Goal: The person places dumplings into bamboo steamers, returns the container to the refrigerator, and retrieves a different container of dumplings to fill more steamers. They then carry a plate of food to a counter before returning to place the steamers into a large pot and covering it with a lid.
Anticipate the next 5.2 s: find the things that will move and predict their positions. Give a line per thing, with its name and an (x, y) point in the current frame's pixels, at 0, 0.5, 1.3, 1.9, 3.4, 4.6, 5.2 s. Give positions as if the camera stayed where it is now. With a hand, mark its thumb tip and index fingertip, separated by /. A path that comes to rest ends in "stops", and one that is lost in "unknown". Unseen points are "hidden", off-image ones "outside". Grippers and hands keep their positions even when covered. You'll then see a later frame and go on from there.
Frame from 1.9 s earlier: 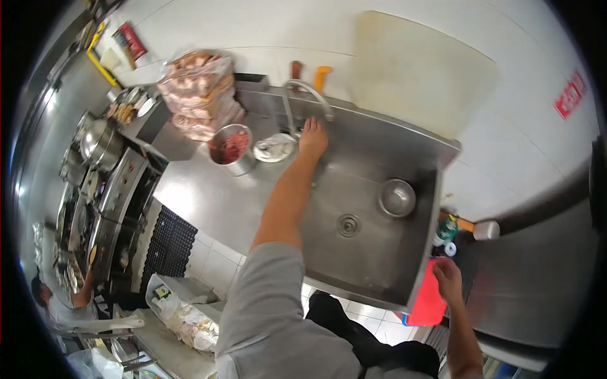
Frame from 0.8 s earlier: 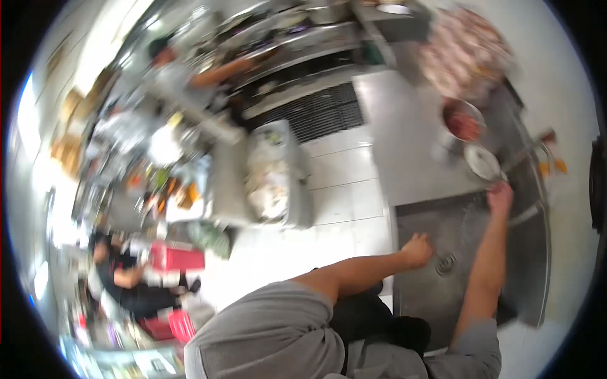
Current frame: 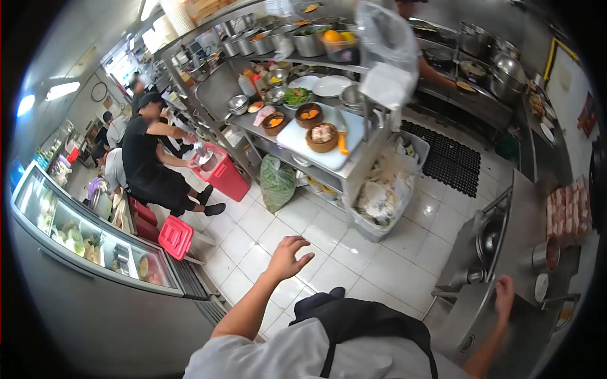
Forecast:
left hand: (312, 256)/(308, 245) (271, 252)/(267, 247) unknown
right hand: (498, 284)/(501, 277) (359, 231)/(367, 229) (244, 152)/(242, 152) (216, 291)/(215, 292) outside unknown

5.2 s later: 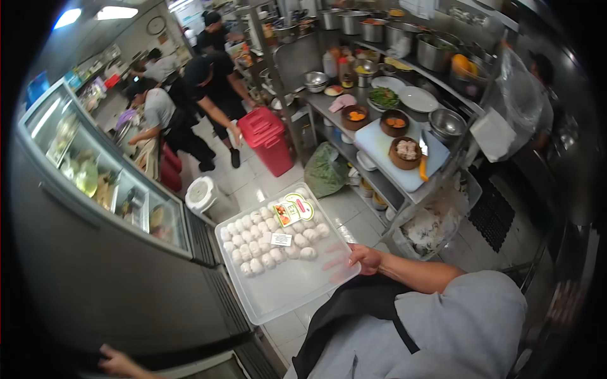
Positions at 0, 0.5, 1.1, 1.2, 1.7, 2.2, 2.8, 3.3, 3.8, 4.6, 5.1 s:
clear lidded dumpling container: (287, 252) (316, 189) (323, 123) (322, 120) (318, 100) (324, 99) (334, 93) (339, 91) (328, 91) (321, 92) (327, 98)
handful of white dumplings: hidden hidden hidden hidden hidden hidden (355, 85) (385, 84) (393, 118) stops
left hand: (106, 348)/(105, 356) (281, 211)/(287, 196) (285, 146)/(293, 140) (284, 138)/(293, 134) (283, 105)/(296, 101) (289, 102)/(302, 99) (299, 97)/(309, 95) (305, 90)/(314, 88) (294, 93)/(308, 91) (287, 103)/(298, 101) (292, 104)/(303, 101)
right hand: (349, 266)/(325, 252) (363, 184)/(362, 170) (362, 125)/(352, 124) (356, 123)/(343, 115) (333, 101)/(331, 88) (335, 106)/(331, 99) (353, 87)/(349, 83) (386, 85)/(386, 81) (393, 117)/(395, 112) (349, 93)/(349, 91) (328, 101)/(319, 93)

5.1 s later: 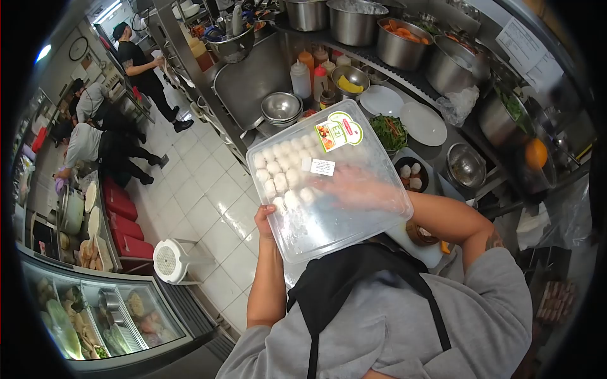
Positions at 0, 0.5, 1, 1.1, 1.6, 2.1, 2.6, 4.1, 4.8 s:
clear lidded dumpling container: (327, 182) (322, 180) (303, 186) (295, 189) (232, 219) (336, 173) (403, 247) outside outside
handful of white dumplings: hidden (329, 181) (391, 129) (383, 135) (350, 168) (353, 167) stops
left hand: (271, 207)/(285, 186) (267, 209)/(279, 181) (250, 214)/(266, 187) (241, 221)/(257, 194) (195, 265)/(209, 232) (264, 189)/(288, 167) (367, 196)/(390, 184) outside unknown
right hand: (335, 200)/(316, 183) (331, 193)/(321, 184) (381, 148)/(378, 139) (385, 148)/(377, 140) (355, 176)/(345, 167) (382, 199)/(380, 175) (405, 312)/(422, 286) outside (332, 378)/(310, 377)

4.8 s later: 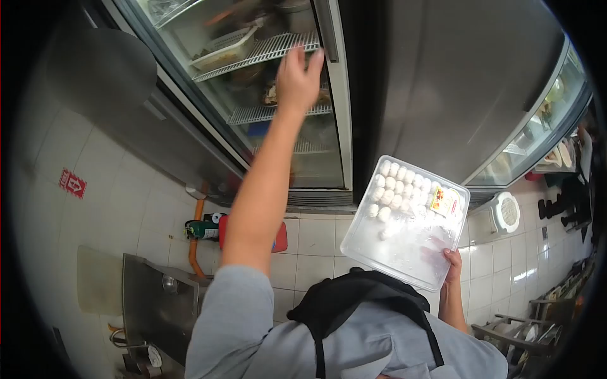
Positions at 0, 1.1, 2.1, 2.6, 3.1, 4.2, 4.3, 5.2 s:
glass refrigerator door: (261, 85) (148, 158) (229, 84) hidden hidden hidden hidden hidden
clear lidded dumpling container: (406, 223) (281, 152) hidden hidden hidden hidden hidden hidden
left hand: (321, 54)/(302, 49) (100, 244)/(94, 239) (183, 111)/(193, 96) unknown
right hand: (446, 251)/(442, 233) (312, 156)/(308, 148) (337, 179)/(339, 175) unknown

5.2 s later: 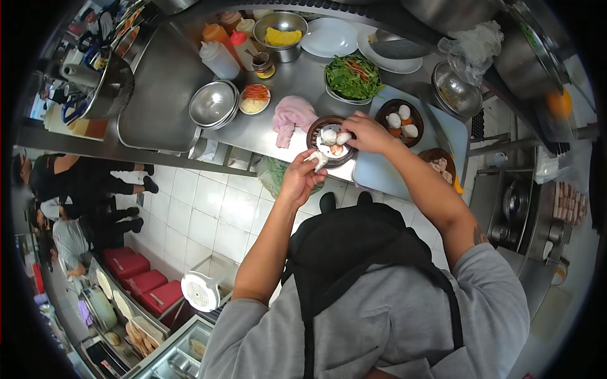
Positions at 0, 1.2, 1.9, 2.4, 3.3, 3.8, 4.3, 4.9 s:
left hand: (314, 160)/(317, 151) (330, 152)/(322, 141) (348, 148)/(331, 144) (402, 131)/(394, 111) (401, 134)/(399, 115) (400, 129)/(401, 111) (398, 130)/(404, 110) (409, 113)/(412, 109)
right hand: (352, 141)/(347, 133) (348, 137)/(341, 127) (411, 108)/(412, 102) (419, 104)/(414, 101) (413, 121)/(405, 117) (415, 133)/(418, 121) (429, 119)/(424, 110) (413, 134)/(420, 123)

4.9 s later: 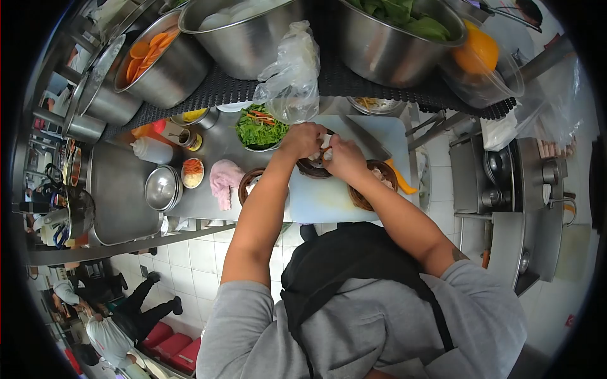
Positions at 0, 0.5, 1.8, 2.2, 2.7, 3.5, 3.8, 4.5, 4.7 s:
white oval plate: hidden hidden (297, 75) (252, 96) (168, 307) (114, 343) (99, 334) (83, 337) (84, 341)
left hand: (320, 141)/(324, 133) (317, 139)/(322, 132) (270, 299)/(267, 297) (269, 335)/(267, 333) (227, 348)/(224, 347) (224, 351)/(229, 351) (173, 356)/(177, 357) (109, 343)/(111, 343) (112, 345)/(114, 346)
right hand: (330, 160)/(335, 145) (325, 159)/(333, 150) (313, 74)/(311, 67) (299, 96)/(297, 88) (216, 285)/(207, 268) (118, 331)/(118, 330) (100, 323)/(100, 323) (82, 331)/(82, 332) (83, 336)/(84, 336)

